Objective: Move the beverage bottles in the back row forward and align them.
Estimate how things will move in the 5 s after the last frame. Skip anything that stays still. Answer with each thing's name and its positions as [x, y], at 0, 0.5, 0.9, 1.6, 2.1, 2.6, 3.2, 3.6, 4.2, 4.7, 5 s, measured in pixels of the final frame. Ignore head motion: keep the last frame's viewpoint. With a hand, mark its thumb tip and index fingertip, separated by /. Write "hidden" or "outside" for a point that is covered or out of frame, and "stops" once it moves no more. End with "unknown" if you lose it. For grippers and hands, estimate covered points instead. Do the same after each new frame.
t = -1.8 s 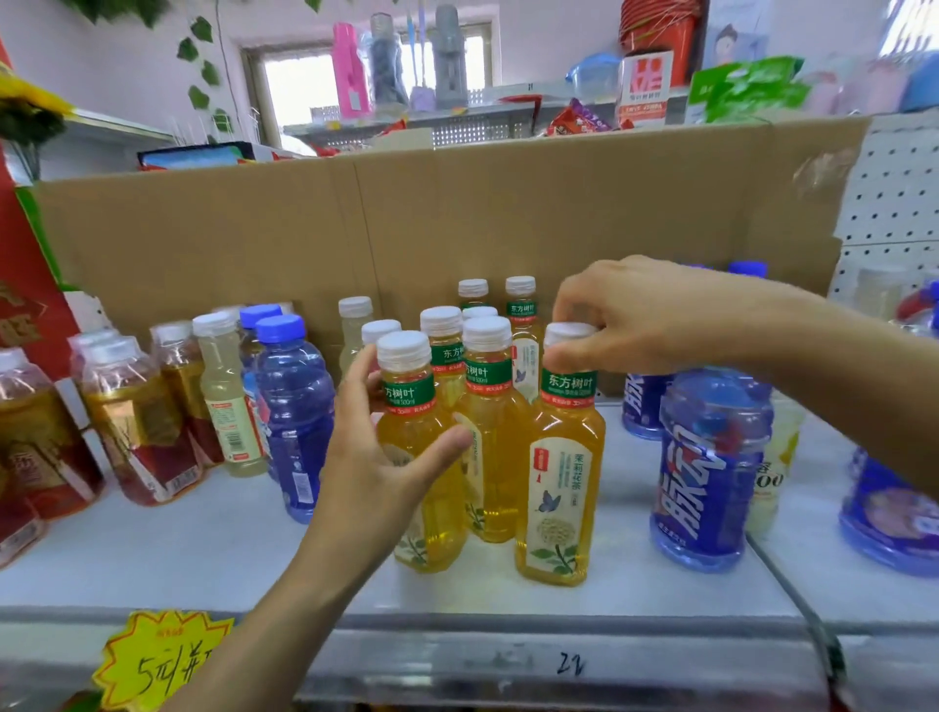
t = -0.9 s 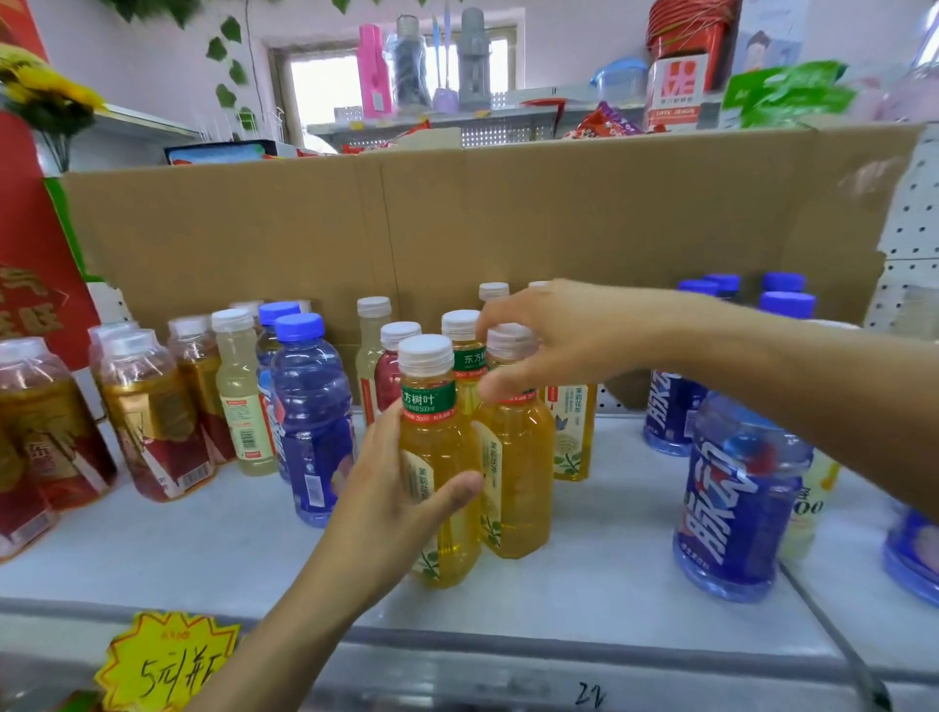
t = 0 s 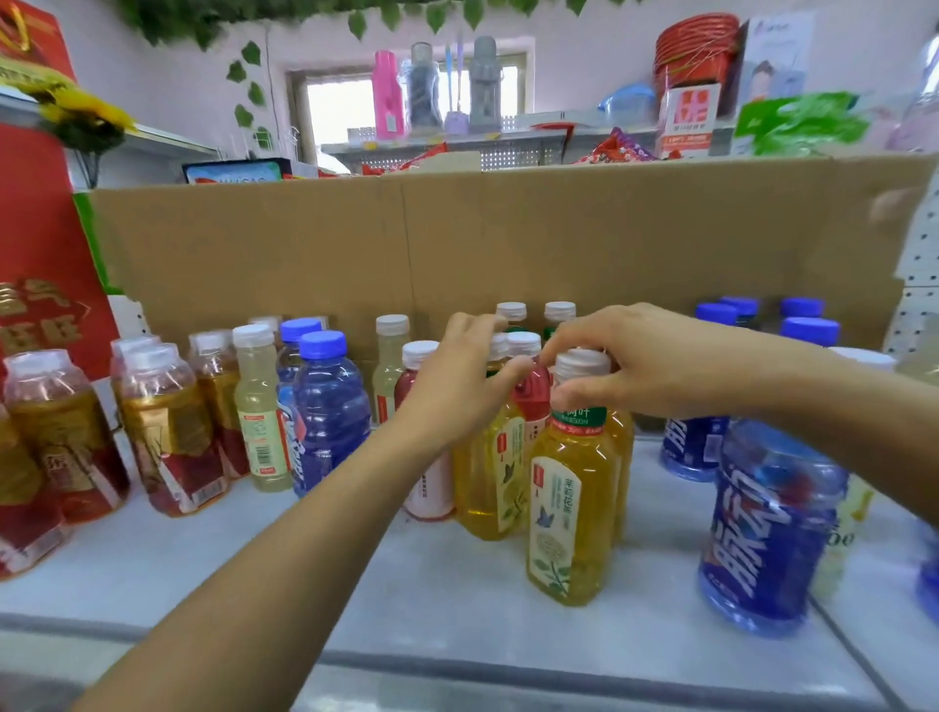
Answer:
yellow tea bottle with green neck label: [601, 426] [601, 426] [601, 426] [601, 426] [577, 404] [539, 399] [537, 382] stops
yellow tea bottle with green neck label: [572, 492] [577, 489] [580, 494] [634, 493] [633, 492] [610, 454] [617, 444] stops
yellow tea bottle with green neck label: [489, 448] [401, 491] [384, 501] stops
red drink bottle with pink label: [531, 393] [531, 393] [531, 393] [486, 469] [481, 468] [481, 468] [481, 468] [501, 476] [568, 499] [757, 571] outside
red drink bottle with pink label: [425, 436] [425, 436] [425, 436] [425, 436] [425, 436] [425, 436] [425, 436] [425, 436] [476, 467] [633, 521] outside
left hand: [531, 354]/[508, 307] [424, 392]/[437, 345] [539, 338]/[533, 279] [493, 396]/[504, 379] [589, 354]/[610, 334] [548, 344]/[550, 307] [418, 352]/[404, 280] [432, 290]/[433, 292] [489, 405]/[485, 391] [663, 399]/[668, 350] outside
right hand: [541, 391]/[527, 363] [546, 391]/[530, 361] [555, 396]/[534, 364] [614, 404]/[595, 380] [611, 402]/[594, 366] [594, 373]/[567, 343] [445, 384]/[473, 335] [470, 386]/[484, 384] [546, 402]/[561, 390] [743, 431]/[751, 440] outside

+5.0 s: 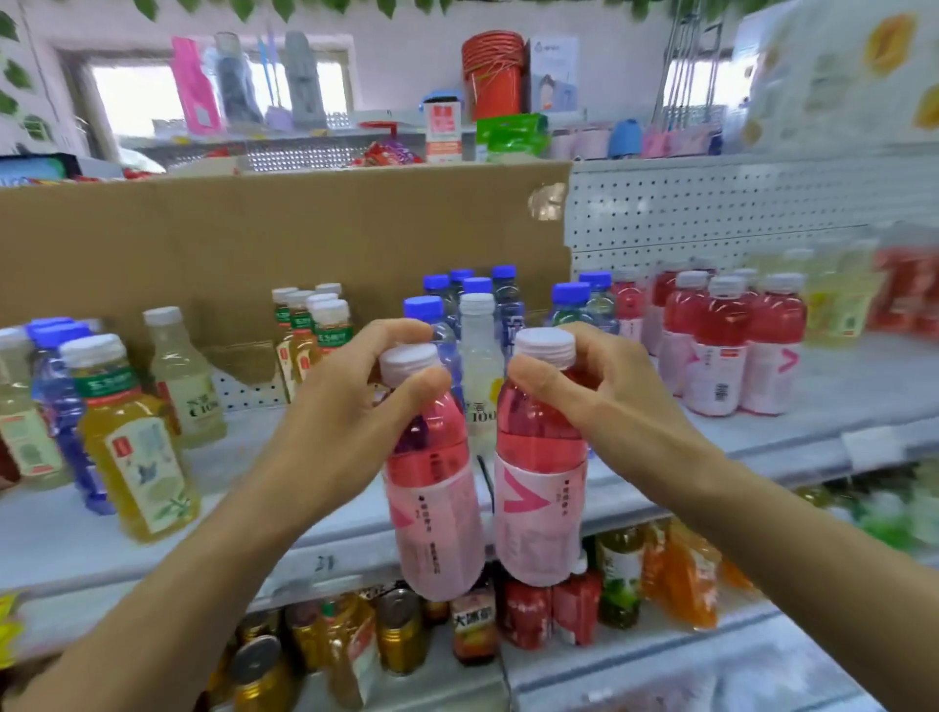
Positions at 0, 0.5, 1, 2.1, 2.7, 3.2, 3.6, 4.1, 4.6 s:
red drink bottle with pink label: [540, 462] [879, 471] [827, 356] [785, 347] [790, 338] [795, 335] [795, 336] [793, 336] [800, 330]
red drink bottle with pink label: [431, 477] [799, 439] [755, 349] [760, 348] [771, 341] [771, 341] [771, 341] [771, 341] [761, 341]
red drink bottle with pink label: hidden hidden hidden [748, 295] [748, 295] [748, 295] [732, 303] [704, 308] [710, 310]
red drink bottle with pink label: hidden hidden hidden [678, 307] [678, 307] [634, 314] [677, 281] [666, 286] [666, 286]
left hand: [456, 370]/[442, 338] [802, 337]/[783, 305] [768, 292]/[734, 267] [805, 348]/[738, 325] [693, 238]/[627, 248] [640, 281]/[648, 264] [679, 249]/[682, 263] [714, 296]/[677, 307] [803, 382]/[737, 327]
right hand: [510, 361]/[514, 362] [881, 366]/[843, 358] [819, 289]/[821, 292] [794, 375]/[786, 313] [793, 366]/[795, 312] [804, 359]/[800, 302] [806, 359]/[797, 306] [799, 365]/[790, 313] [798, 363]/[806, 314]

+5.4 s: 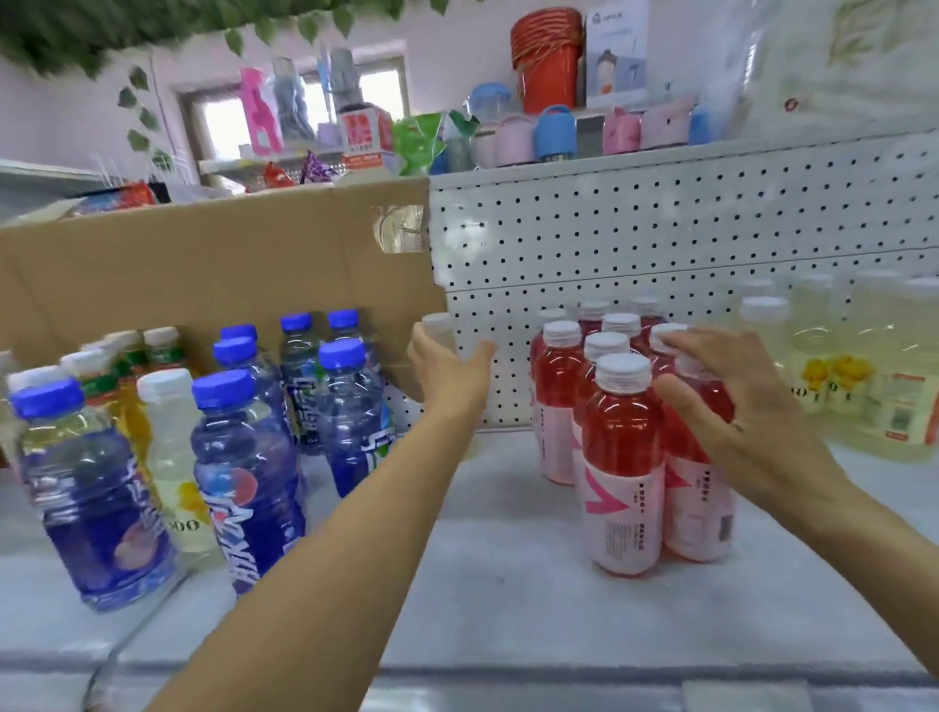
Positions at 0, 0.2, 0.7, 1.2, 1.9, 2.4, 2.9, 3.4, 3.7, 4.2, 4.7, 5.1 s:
pale lemon C100 bottle: [445, 385] [444, 384] [468, 406] [543, 489] outside [898, 400] [916, 397] [916, 397] hidden hidden hidden hidden
pale lemon C100 bottle: [763, 352] [763, 352] [763, 352] [763, 352] [818, 376] [800, 382] [808, 386] [808, 386] hidden hidden hidden hidden
blue Mizone bottle with peach label: [249, 484] [249, 484] [249, 484] [249, 484] [249, 484] [249, 484] [249, 484] [249, 484] [249, 484] [249, 484] [232, 508] [277, 454]
left hand: [491, 338]/[420, 321] [480, 354]/[407, 351] [495, 375]/[464, 368] [545, 425]/[523, 419] [905, 382]/[775, 363] [836, 430]/[775, 406] outside/[863, 418] [826, 657]/[772, 592] outside [118, 631]/[90, 542] [262, 429]/[296, 374] [307, 397]/[328, 361]
right hand: [666, 377]/[655, 332] [662, 372]/[657, 337] [662, 382]/[665, 342] [754, 433]/[756, 350] outside [874, 450]/[893, 415] outside/[933, 421] [855, 648]/[820, 579] outside/[440, 711] [202, 610]/[325, 453] [312, 405]/[326, 335] [356, 374]/[362, 315]

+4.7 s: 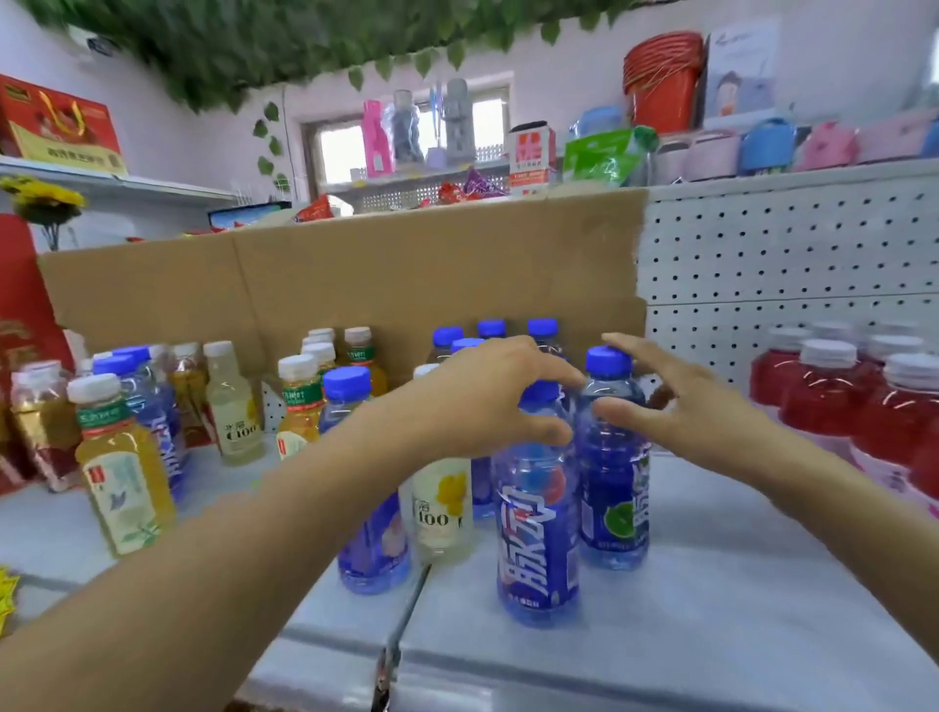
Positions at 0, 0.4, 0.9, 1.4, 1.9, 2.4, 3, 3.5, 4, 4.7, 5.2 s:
pale lemon C100 bottle: [440, 477] [440, 477] [440, 477] [434, 466] [536, 476] [541, 475] [446, 500] [280, 487] [288, 479] [254, 482] [279, 520]
pale lemon C100 bottle: [233, 405] [233, 405] [233, 405] [233, 405] [233, 405] [233, 405] [233, 405] [224, 405] [215, 405] [207, 459] [202, 463]
blue Mizone bottle with peach label: [537, 506] [550, 461] [536, 416] stops
blue Mizone bottle with lime label: [613, 462] [603, 423] [600, 403] stops
blue Mizone bottle with peach label: [362, 484] [362, 484] [362, 484] [358, 478] [454, 458] [479, 454] [467, 437] stops
left hand: [576, 428]/[592, 375] [572, 401]/[579, 366] [518, 332]/[524, 310] [387, 416]/[396, 378] [481, 367]/[475, 348] [513, 413]/[458, 364] [351, 507]/[328, 442] [200, 383]/[196, 338] [223, 356]/[233, 342] [223, 400]/[249, 392] [228, 379]/[255, 347]
right hand: [594, 408]/[595, 339] [589, 382]/[590, 322] [593, 353]/[599, 308] [419, 401]/[414, 366] [517, 412]/[517, 363] [519, 435]/[523, 417] [416, 481]/[440, 446] [256, 471]/[304, 441] [253, 478]/[322, 412] [244, 469]/[289, 425] [270, 490]/[327, 451]

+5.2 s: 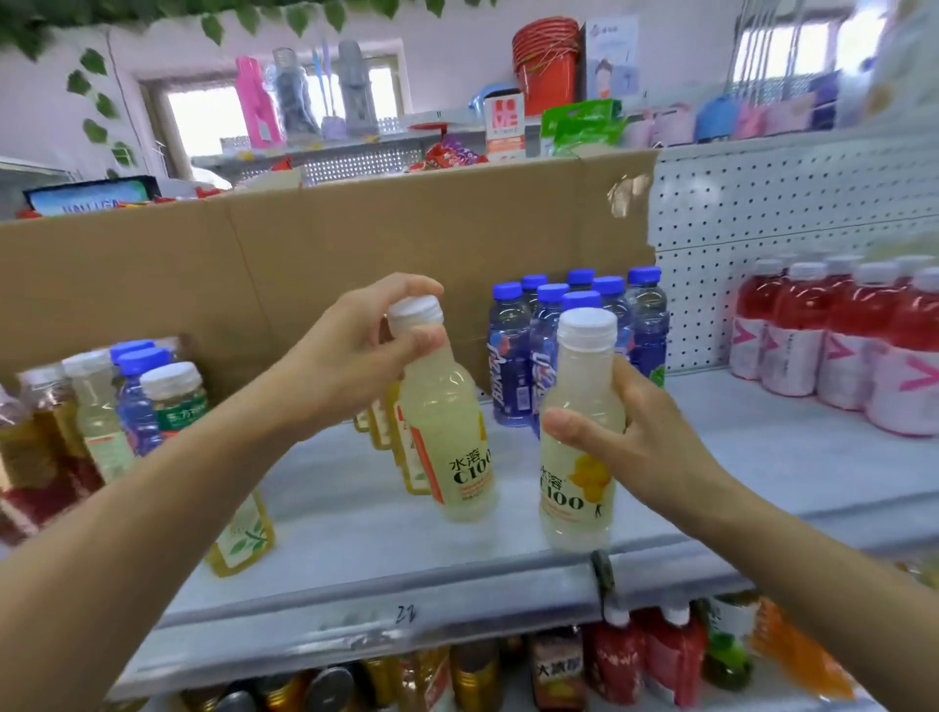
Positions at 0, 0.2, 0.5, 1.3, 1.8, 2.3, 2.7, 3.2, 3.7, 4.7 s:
pale lemon C100 bottle: [581, 433] [791, 458] outside outside outside outside outside outside hidden hidden
pale lemon C100 bottle: [445, 411] [609, 422] outside outside outside outside outside outside hidden hidden
left hand: [439, 327]/[452, 294] [606, 312]/[615, 268] outside outside outside outside outside outside outside [322, 545]/[286, 502]
right hand: [551, 413]/[561, 378] [725, 430]/[726, 382] outside outside outside outside outside outside outside [448, 448]/[449, 411]

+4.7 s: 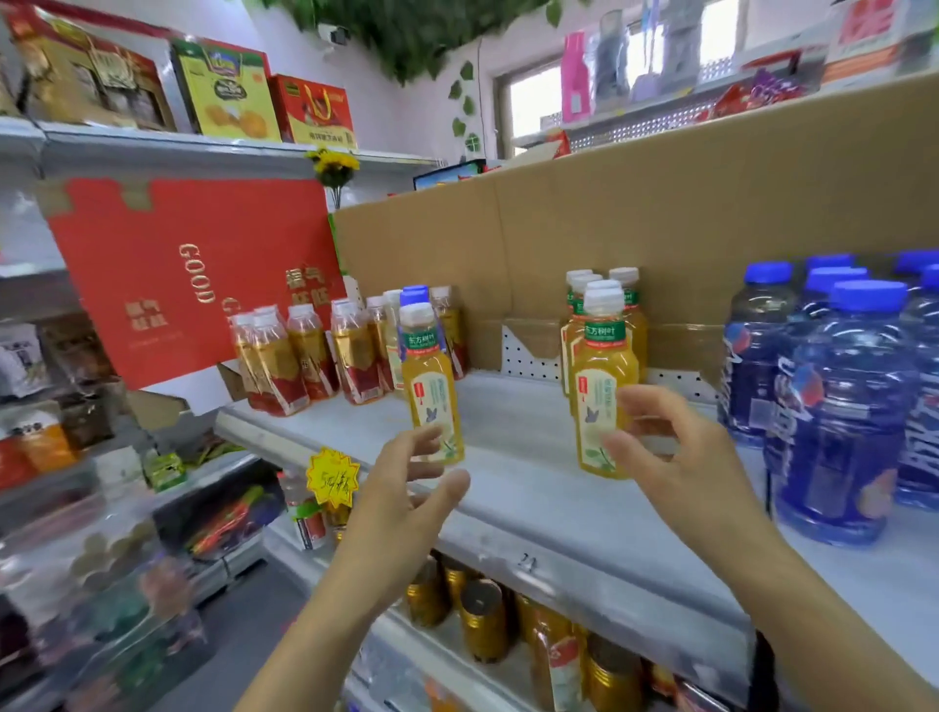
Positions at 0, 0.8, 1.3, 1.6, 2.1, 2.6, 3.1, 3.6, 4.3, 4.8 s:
yellow tea bottle with green neck label: [605, 389] [595, 390] [552, 382] stops
yellow tea bottle with green neck label: [431, 392] [536, 369] [521, 352] [527, 330] stops
blue Mizone bottle with peach label: [429, 360] [429, 360] [429, 360] [429, 360] [430, 369] [457, 381] [655, 415] outside outside outside
blue Mizone bottle with peach label: hidden [406, 341] [406, 341] [406, 341] [428, 352] [414, 372] [553, 400] [904, 487] outside outside
left hand: [462, 465]/[447, 422] [551, 402]/[534, 374] [524, 392]/[530, 348] [417, 365]/[422, 349] [428, 291]/[430, 296] [393, 299]/[410, 302] [530, 287]/[553, 294] outside/[930, 324] outside outside
right hand: [601, 429]/[611, 392] [567, 407]/[608, 363] [513, 391]/[606, 350] [480, 367]/[523, 314] [391, 360]/[425, 330] [411, 366]/[470, 334] [596, 400]/[652, 363] outside outside outside

